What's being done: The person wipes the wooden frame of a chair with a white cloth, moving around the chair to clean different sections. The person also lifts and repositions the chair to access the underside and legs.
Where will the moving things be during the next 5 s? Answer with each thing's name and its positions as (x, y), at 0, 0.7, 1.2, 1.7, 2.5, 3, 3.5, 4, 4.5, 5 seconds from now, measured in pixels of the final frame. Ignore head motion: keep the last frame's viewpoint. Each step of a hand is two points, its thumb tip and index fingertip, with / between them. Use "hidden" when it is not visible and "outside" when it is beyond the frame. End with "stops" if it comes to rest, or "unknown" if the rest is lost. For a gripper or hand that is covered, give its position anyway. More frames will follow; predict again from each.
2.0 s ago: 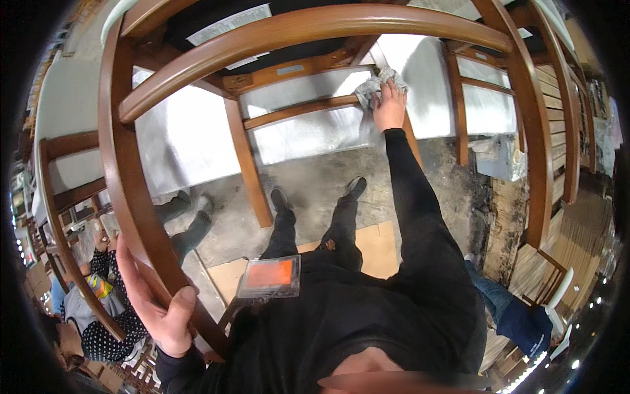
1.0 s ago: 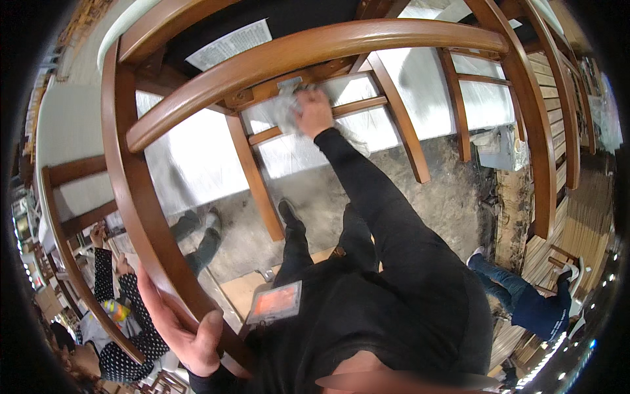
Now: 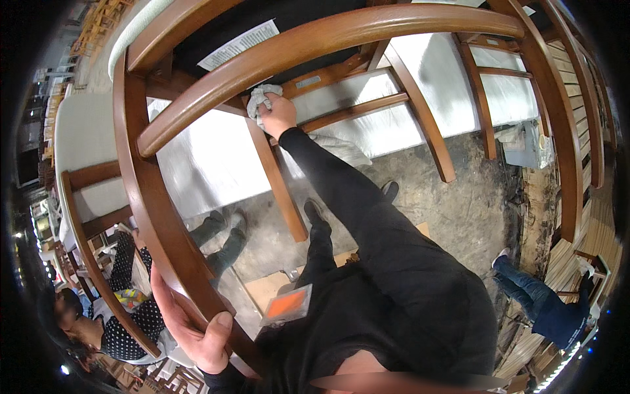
white cloth: (262, 99) (256, 142) (248, 141) (268, 135) (280, 177) (294, 214) (382, 79) (294, 111) (378, 84) (391, 68)
left hand: (223, 314)/(159, 261) (225, 313)/(162, 255) (235, 313)/(165, 249) (230, 312)/(163, 246) (227, 315)/(161, 253) (208, 304)/(154, 256) (192, 293)/(154, 262) (201, 306)/(161, 266) (202, 305)/(159, 267) (197, 305)/(156, 264)
right hand: (260, 109)/(264, 100) (253, 166)/(251, 155) (251, 141)/(249, 137) (266, 153)/(271, 134) (274, 210)/(271, 187) (286, 242)/(285, 238) (381, 59)/(384, 65) (257, 113)/(272, 108) (389, 56)/(397, 37) (385, 81)/(383, 63)

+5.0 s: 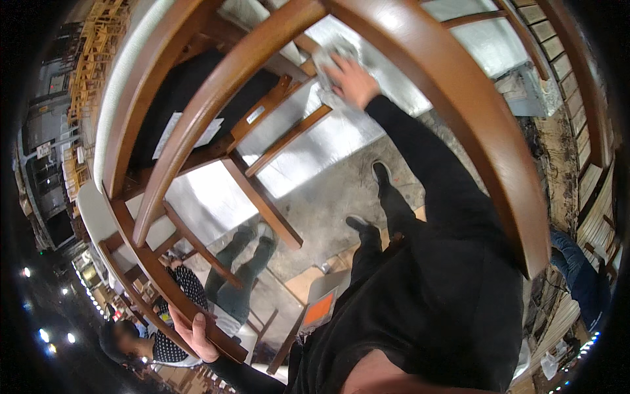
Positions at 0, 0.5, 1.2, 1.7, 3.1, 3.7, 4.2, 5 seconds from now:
white cloth: (333, 65) (335, 57) (343, 62) (359, 81) (284, 207) (335, 253) (278, 289) (114, 148)
left hand: (197, 316)/(173, 293) (197, 312)/(177, 291) (199, 313)/(173, 292) (196, 309)/(173, 287) (203, 298)/(179, 273) (194, 275)/(180, 254) (255, 275)/(251, 270) (118, 155)/(113, 136)
right hand: (332, 80)/(321, 64) (326, 72)/(324, 50) (336, 69)/(338, 59) (355, 88)/(357, 78) (282, 204)/(278, 187) (328, 253)/(335, 247) (245, 291)/(257, 294) (236, 357)/(240, 349)

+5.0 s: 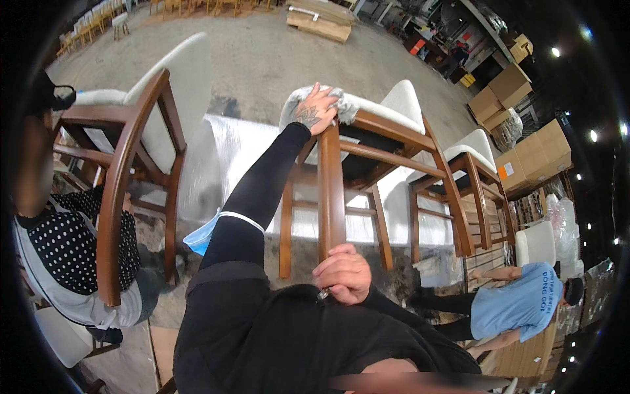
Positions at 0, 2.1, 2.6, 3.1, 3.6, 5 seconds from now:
white cloth: (330, 103) (313, 126) (314, 141) (324, 123) (283, 179) (314, 302)
left hand: (335, 110)/(335, 100) (330, 154)/(323, 137) (322, 157)/(311, 146) (336, 138)/(318, 121) (298, 181)/(289, 178) (303, 272)/(310, 272)
right hand: (327, 289)/(323, 287) (329, 277)/(325, 275) (326, 274)/(321, 268) (328, 267)/(323, 266) (334, 276)/(329, 273) (320, 298)/(320, 266)

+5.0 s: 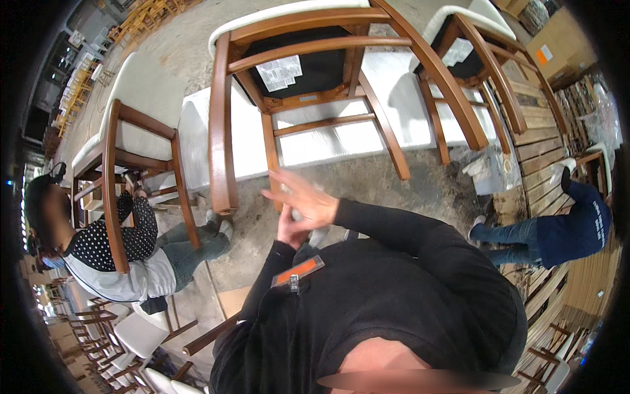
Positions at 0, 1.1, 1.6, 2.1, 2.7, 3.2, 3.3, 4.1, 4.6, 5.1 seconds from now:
white cloth: (313, 231) (368, 117) (402, 111) (455, 169) (531, 130) (471, 50) (468, 43) (455, 36) (468, 58) (481, 85)
left hand: (289, 202)/(307, 200) (220, 198)/(210, 192) (204, 177)/(187, 169) (197, 158)/(178, 166) (476, 116)/(467, 99) (462, 114)/(461, 98) (456, 111)/(456, 91) (458, 108)/(450, 84) (455, 105)/(448, 81) (498, 124)/(500, 84)
right hand: (282, 228)/(259, 192) (360, 132)/(355, 121) (398, 116)/(403, 110) (457, 152)/(461, 146) (529, 117)/(546, 107) (473, 61)/(473, 43) (471, 53)/(468, 38) (458, 44)/(454, 33) (470, 62)/(467, 49) (484, 89)/(477, 69)

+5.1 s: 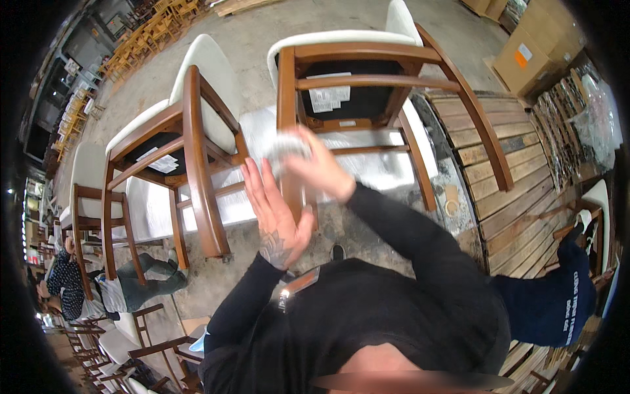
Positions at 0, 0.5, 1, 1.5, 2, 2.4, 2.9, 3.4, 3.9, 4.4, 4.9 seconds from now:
white cloth: (285, 153) (298, 194) (285, 82) (306, 124) (200, 186) (195, 72) (271, 258) (283, 253) (271, 268) (188, 152) (213, 160)
left hand: (300, 208)/(262, 162) (308, 214)/(270, 169) (309, 218)/(288, 170) (218, 227)/(231, 226) (162, 137)/(152, 121) (167, 137)/(160, 118) (159, 146)/(158, 130) (284, 269)/(278, 251) (274, 262)/(276, 250) (185, 154)/(185, 148) (217, 158)/(207, 149)
right hand: (286, 159)/(281, 131) (295, 198)/(283, 174) (291, 84)/(289, 67) (312, 93)/(297, 101) (201, 212)/(206, 173) (183, 87)/(207, 67) (269, 240)/(281, 239) (287, 231)/(275, 232) (288, 289)/(278, 276) (201, 179)/(211, 132) (195, 197)/(215, 145)

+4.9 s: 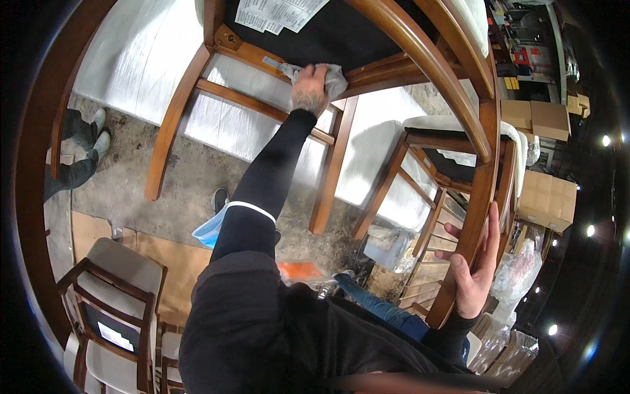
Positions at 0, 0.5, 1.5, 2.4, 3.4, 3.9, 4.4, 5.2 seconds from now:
white cloth: (323, 79) (330, 80) (295, 79) (294, 95) (240, 71) (241, 51) (239, 53) (245, 51)
left hand: (331, 82)/(333, 61) (343, 88)/(344, 69) (304, 91)/(310, 72) (296, 101)/(295, 88) (237, 74)/(242, 56) (253, 59)/(227, 49) (246, 58)/(230, 51) (246, 44)/(225, 40)

